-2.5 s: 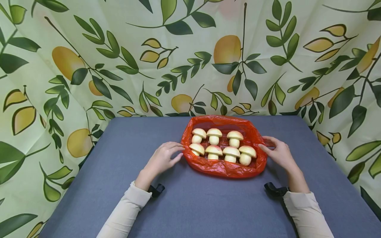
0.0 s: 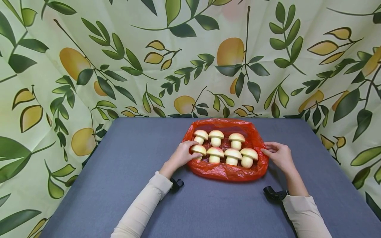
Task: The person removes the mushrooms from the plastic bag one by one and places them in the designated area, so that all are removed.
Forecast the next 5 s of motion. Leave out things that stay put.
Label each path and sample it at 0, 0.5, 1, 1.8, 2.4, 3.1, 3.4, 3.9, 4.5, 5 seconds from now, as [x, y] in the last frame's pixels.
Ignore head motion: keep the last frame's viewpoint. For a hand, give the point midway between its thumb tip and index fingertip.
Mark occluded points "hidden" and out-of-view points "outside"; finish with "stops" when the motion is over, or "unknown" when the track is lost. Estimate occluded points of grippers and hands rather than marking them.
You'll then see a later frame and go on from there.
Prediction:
cream mushroom with reddish cap: [199, 153] [199, 152] [198, 150] [188, 146] [179, 143] [170, 141] [170, 138] stops
left hand: [202, 150] [203, 151] [201, 147] [189, 142] [180, 139] [171, 137] [171, 135] stops
right hand: [266, 148] [266, 148] [266, 149] [266, 154] stops

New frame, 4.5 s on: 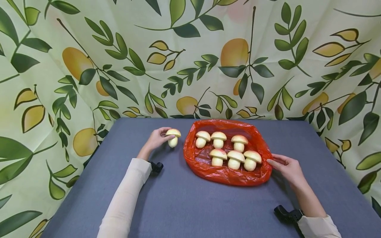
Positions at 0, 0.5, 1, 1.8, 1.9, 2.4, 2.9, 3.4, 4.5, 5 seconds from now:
left hand: [174, 133] [175, 134] [175, 134] [173, 134] [173, 133] [173, 132] [179, 134] [186, 136] [210, 146] [218, 149]

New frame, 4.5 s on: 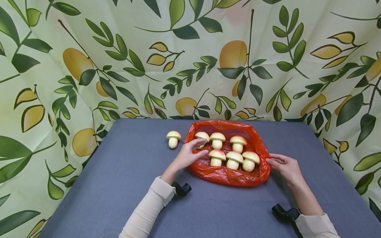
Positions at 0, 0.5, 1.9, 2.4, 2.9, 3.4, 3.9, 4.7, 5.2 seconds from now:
cream mushroom with reddish cap: [217, 157] [217, 157] [217, 158] [216, 156] [211, 153] [206, 150] [199, 148] [185, 142] [176, 140]
left hand: [209, 147] [216, 150] [220, 156] [219, 153] [213, 148] [208, 146] [201, 144] [186, 138] [178, 136]

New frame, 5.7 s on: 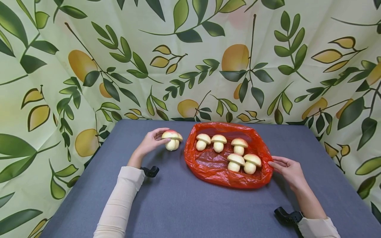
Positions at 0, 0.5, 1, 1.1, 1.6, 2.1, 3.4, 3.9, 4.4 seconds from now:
cream mushroom with reddish cap: [170, 139] [163, 138] stops
left hand: [171, 135] [163, 133] [159, 135] [158, 135] [160, 137] [161, 135] [158, 132] [164, 130] [172, 130]

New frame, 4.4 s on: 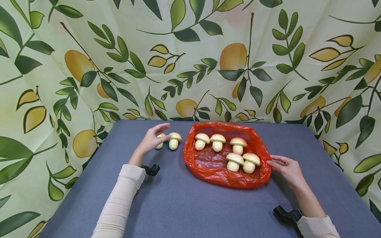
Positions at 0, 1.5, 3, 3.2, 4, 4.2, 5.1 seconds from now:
left hand: [171, 130] [201, 140] [230, 153] [232, 154] [240, 157] stops

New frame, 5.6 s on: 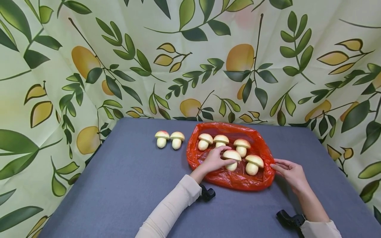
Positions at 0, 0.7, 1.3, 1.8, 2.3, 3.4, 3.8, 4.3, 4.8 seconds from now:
cream mushroom with reddish cap: [232, 159] [225, 154] [217, 155] [211, 154] [205, 154] [187, 149] [180, 147] [173, 145] [166, 144]
left hand: [236, 156] [229, 150] [221, 150] [215, 150] [208, 149] [188, 145] [180, 143] [173, 141] [166, 140]

